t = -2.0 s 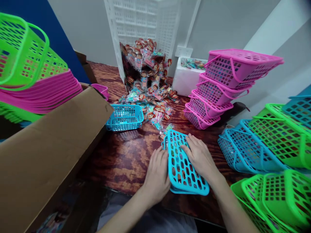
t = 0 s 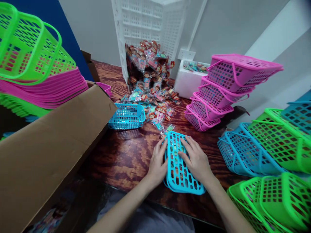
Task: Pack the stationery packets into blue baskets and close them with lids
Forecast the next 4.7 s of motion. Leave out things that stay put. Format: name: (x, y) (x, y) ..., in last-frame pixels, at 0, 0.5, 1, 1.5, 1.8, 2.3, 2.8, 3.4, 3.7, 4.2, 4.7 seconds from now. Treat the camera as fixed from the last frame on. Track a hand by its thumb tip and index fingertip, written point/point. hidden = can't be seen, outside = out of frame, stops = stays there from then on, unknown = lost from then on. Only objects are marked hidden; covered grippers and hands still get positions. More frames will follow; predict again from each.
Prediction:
blue perforated lid: (183, 163) (183, 165) (183, 164) (183, 164) (183, 164) (186, 165) (187, 166) (186, 169) (183, 169) stops
blue basket filled with packets: (181, 166) (181, 167) (181, 166) (181, 166) (181, 167) (185, 169) (185, 171) (185, 173) (182, 172) stops
left hand: (171, 155)/(168, 139) (173, 156)/(172, 142) (166, 152)/(166, 149) (167, 156)/(162, 153) (168, 162)/(162, 164) (174, 167)/(166, 174) (178, 171)/(170, 177) (175, 163)/(180, 155) (173, 141)/(174, 138) (167, 141)/(165, 144) (170, 142)/(174, 141)
right hand: (180, 152)/(181, 139) (177, 153)/(175, 141) (178, 153)/(175, 141) (178, 153)/(174, 142) (178, 154)/(174, 143) (188, 149)/(186, 138) (194, 147)/(190, 140) (196, 151)/(194, 141) (195, 151)/(193, 141) (193, 147)/(189, 141) (193, 148)/(190, 149)

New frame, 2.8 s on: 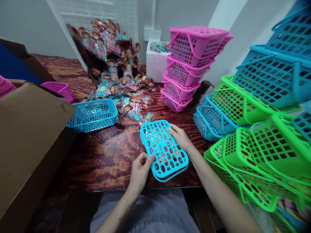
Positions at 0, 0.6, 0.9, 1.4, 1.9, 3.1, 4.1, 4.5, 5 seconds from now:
blue perforated lid: (164, 148) (163, 151) (162, 152) (162, 151) (161, 151) (152, 164) stops
blue basket filled with packets: (163, 153) (163, 155) (161, 155) (161, 154) (161, 154) (152, 166) stops
left hand: (154, 156)/(150, 163) (151, 149)/(155, 141) (148, 129)/(148, 125) (142, 130)/(142, 133) (145, 130)/(150, 128) (149, 129)/(145, 133) (164, 142)/(160, 144) (164, 138)/(158, 144) (159, 138)/(152, 144)
right hand: (169, 129)/(165, 123) (171, 132)/(169, 123) (170, 132)/(168, 123) (168, 129)/(164, 125) (168, 130)/(166, 132) (174, 151)/(173, 156) (174, 149)/(173, 155) (174, 149)/(175, 156) (181, 156)/(175, 157)

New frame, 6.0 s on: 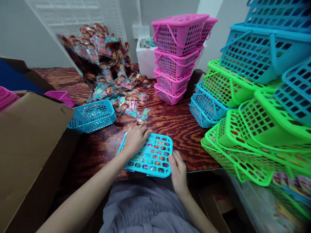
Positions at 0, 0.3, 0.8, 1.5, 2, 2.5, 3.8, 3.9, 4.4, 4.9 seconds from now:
blue perforated lid: (148, 154) (147, 148) (143, 144) (142, 144) (143, 144) (142, 145) (147, 150) (146, 150) (145, 149) (147, 146)
blue basket filled with packets: (148, 157) (146, 153) (142, 148) (142, 147) (143, 147) (141, 148) (146, 152) (145, 152) (144, 151) (146, 149)
left hand: (151, 130)/(147, 136) (144, 129)/(143, 133) (128, 139)/(120, 150) (129, 140)/(124, 149) (129, 141)/(125, 151) (128, 142)/(125, 150) (136, 129)/(134, 130) (136, 128)/(135, 130) (136, 128)/(135, 129) (133, 131)/(136, 120)
right hand: (170, 155)/(165, 152) (166, 144)/(163, 139) (154, 120)/(155, 122) (161, 128)/(164, 132) (161, 124)/(165, 131) (143, 120)/(139, 120) (132, 122)/(141, 124) (132, 122)/(140, 124) (130, 123)/(140, 124) (142, 127)/(143, 126)

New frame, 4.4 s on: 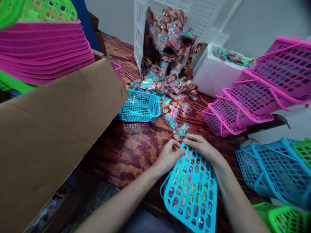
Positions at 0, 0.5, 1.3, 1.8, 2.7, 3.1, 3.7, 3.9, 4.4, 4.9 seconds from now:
blue perforated lid: (192, 188) (195, 175) (182, 159) (182, 161) (180, 170) (180, 169) (184, 164) (183, 165) (181, 159) (184, 160)
blue basket filled with packets: (190, 190) (192, 178) (179, 164) (179, 164) (178, 174) (177, 173) (182, 168) (181, 169) (179, 163) (182, 164)
left hand: (185, 150)/(181, 149) (180, 151)/(190, 141) (200, 225)/(215, 200) (192, 141)/(185, 144) (212, 163)/(214, 156) (210, 161)/(209, 155) (205, 182)/(209, 166) (201, 182)/(207, 169) (189, 180)/(178, 153) (187, 181)/(175, 155)
right hand: (182, 141)/(188, 146) (203, 160)/(200, 157) (202, 215)/(200, 197) (235, 203)/(224, 196) (218, 173)/(211, 159) (218, 172)/(213, 159) (207, 212)/(213, 197) (209, 210)/(214, 199) (223, 210)/(226, 189) (198, 196)/(197, 175)

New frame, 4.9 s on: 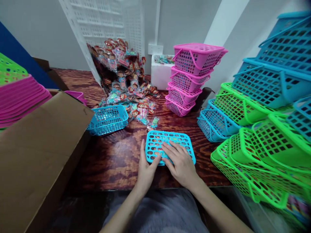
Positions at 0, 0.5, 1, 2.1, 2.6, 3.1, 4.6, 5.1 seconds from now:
blue perforated lid: (170, 148) (173, 140) (173, 135) (195, 125) stops
blue basket filled with packets: (169, 151) (172, 148) (173, 146) (192, 130) stops
empty blue basket: (107, 120) (107, 120) (107, 120) (107, 118) hidden hidden (104, 145) (104, 145)
green and blue stationery packet: hidden hidden hidden (125, 111) (163, 158) stops
left hand: (157, 154)/(144, 141) (154, 155)/(155, 145) (158, 140)/(157, 137) (118, 128)/(118, 122) unknown
right hand: (164, 158)/(161, 146) (171, 155)/(162, 145) (172, 144)/(165, 136) (148, 124)/(146, 122) (118, 115)/(117, 107) (132, 110)/(127, 105) (163, 129)/(161, 125) (160, 131)/(157, 125)

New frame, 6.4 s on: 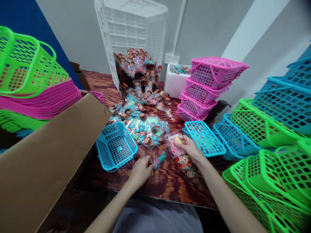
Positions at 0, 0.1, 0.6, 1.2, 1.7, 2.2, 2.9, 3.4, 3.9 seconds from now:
green and blue stationery packet: (189, 170) (189, 170) (189, 170) (189, 170) (182, 159) (178, 161) (166, 161) (145, 174) (150, 174)
blue and pink stationery packet: (158, 161) (153, 159) (156, 168) (161, 181) (160, 183) (157, 182) (160, 182) (156, 182) (157, 183)
pink and yellow stationery packet: (178, 148) (177, 153) (165, 162) (160, 187) (159, 188) (157, 187) (160, 187) (155, 186) (157, 187)
left hand: (152, 165)/(150, 166) (151, 163)/(148, 166) (151, 177)/(150, 162) (151, 187)/(154, 168) (150, 185)/(152, 184) (149, 185)/(153, 176) (151, 185)/(155, 182) (147, 186)/(149, 169) (146, 185)/(147, 166)
right hand: (174, 144)/(175, 141) (174, 150)/(174, 145) (164, 168)/(159, 157) (176, 192)/(165, 171) (184, 168)/(186, 160) (183, 166)/(188, 155) (173, 167)/(173, 167) (164, 180)/(161, 181) (167, 191)/(162, 181)

